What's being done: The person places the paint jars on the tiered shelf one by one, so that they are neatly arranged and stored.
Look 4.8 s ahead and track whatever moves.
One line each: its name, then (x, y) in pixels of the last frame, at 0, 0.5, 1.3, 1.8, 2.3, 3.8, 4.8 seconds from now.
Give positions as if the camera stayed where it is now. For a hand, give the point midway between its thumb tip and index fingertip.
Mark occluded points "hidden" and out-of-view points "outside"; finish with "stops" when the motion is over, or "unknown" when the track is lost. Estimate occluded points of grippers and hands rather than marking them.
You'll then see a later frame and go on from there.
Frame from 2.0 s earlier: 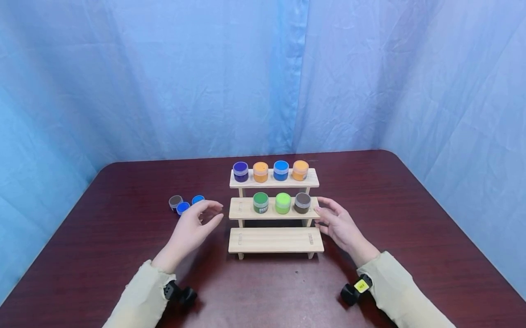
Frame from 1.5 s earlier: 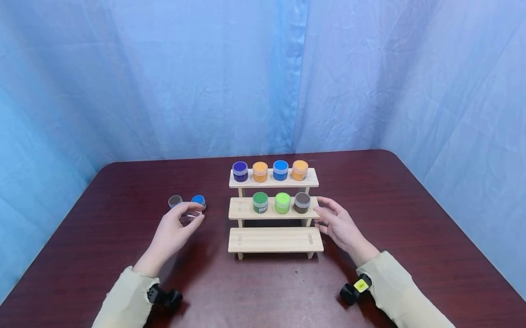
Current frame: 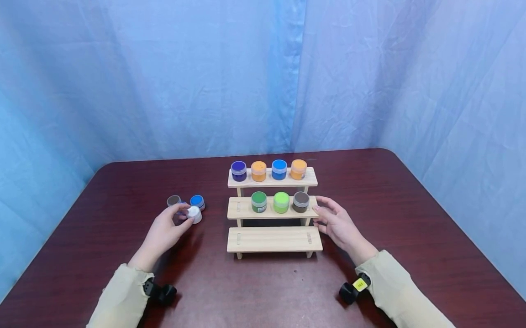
white paint jar: (195, 214) (194, 214) (202, 220) (204, 220) (205, 220) (204, 213) (208, 204)
left hand: (197, 212) (198, 210) (205, 216) (210, 217) (211, 217) (209, 210) (214, 202)

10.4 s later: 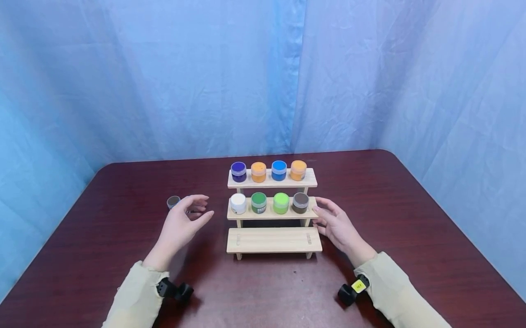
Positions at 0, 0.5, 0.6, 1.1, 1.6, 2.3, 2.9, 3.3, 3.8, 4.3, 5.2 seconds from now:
left hand: (216, 205) (203, 204) (202, 204) (200, 199) (202, 195) (204, 197) (205, 200) (205, 200) (206, 198) stops

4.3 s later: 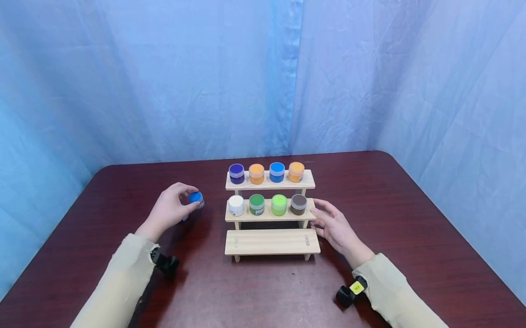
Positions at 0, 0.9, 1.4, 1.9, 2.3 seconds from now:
light blue paint jar: (196, 200) (195, 199) (200, 202) (215, 207) (237, 208)
left hand: (204, 197) (203, 197) (208, 200) (224, 206) (247, 208)

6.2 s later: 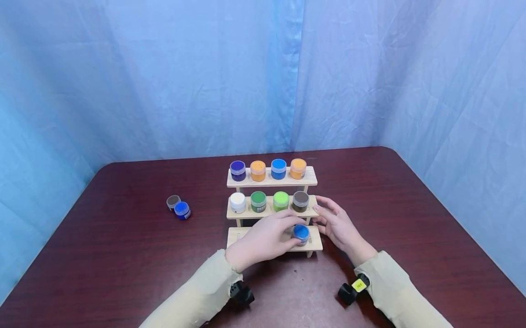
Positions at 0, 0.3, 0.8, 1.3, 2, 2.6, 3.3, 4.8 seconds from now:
left hand: (308, 231) (299, 228) (277, 228) (255, 224) (222, 215) (196, 208) (189, 209) (191, 207)

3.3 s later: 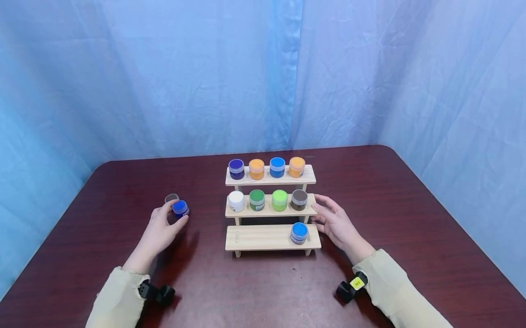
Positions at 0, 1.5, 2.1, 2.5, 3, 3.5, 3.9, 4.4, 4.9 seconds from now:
dark blue paint jar: (181, 209) (181, 208) (186, 213) (187, 215) (187, 216) (188, 214) (187, 213) (188, 208) (189, 202)
left hand: (187, 207) (190, 206) (192, 210) (195, 212) (195, 212) (196, 209) (195, 208) (196, 204) (197, 197)

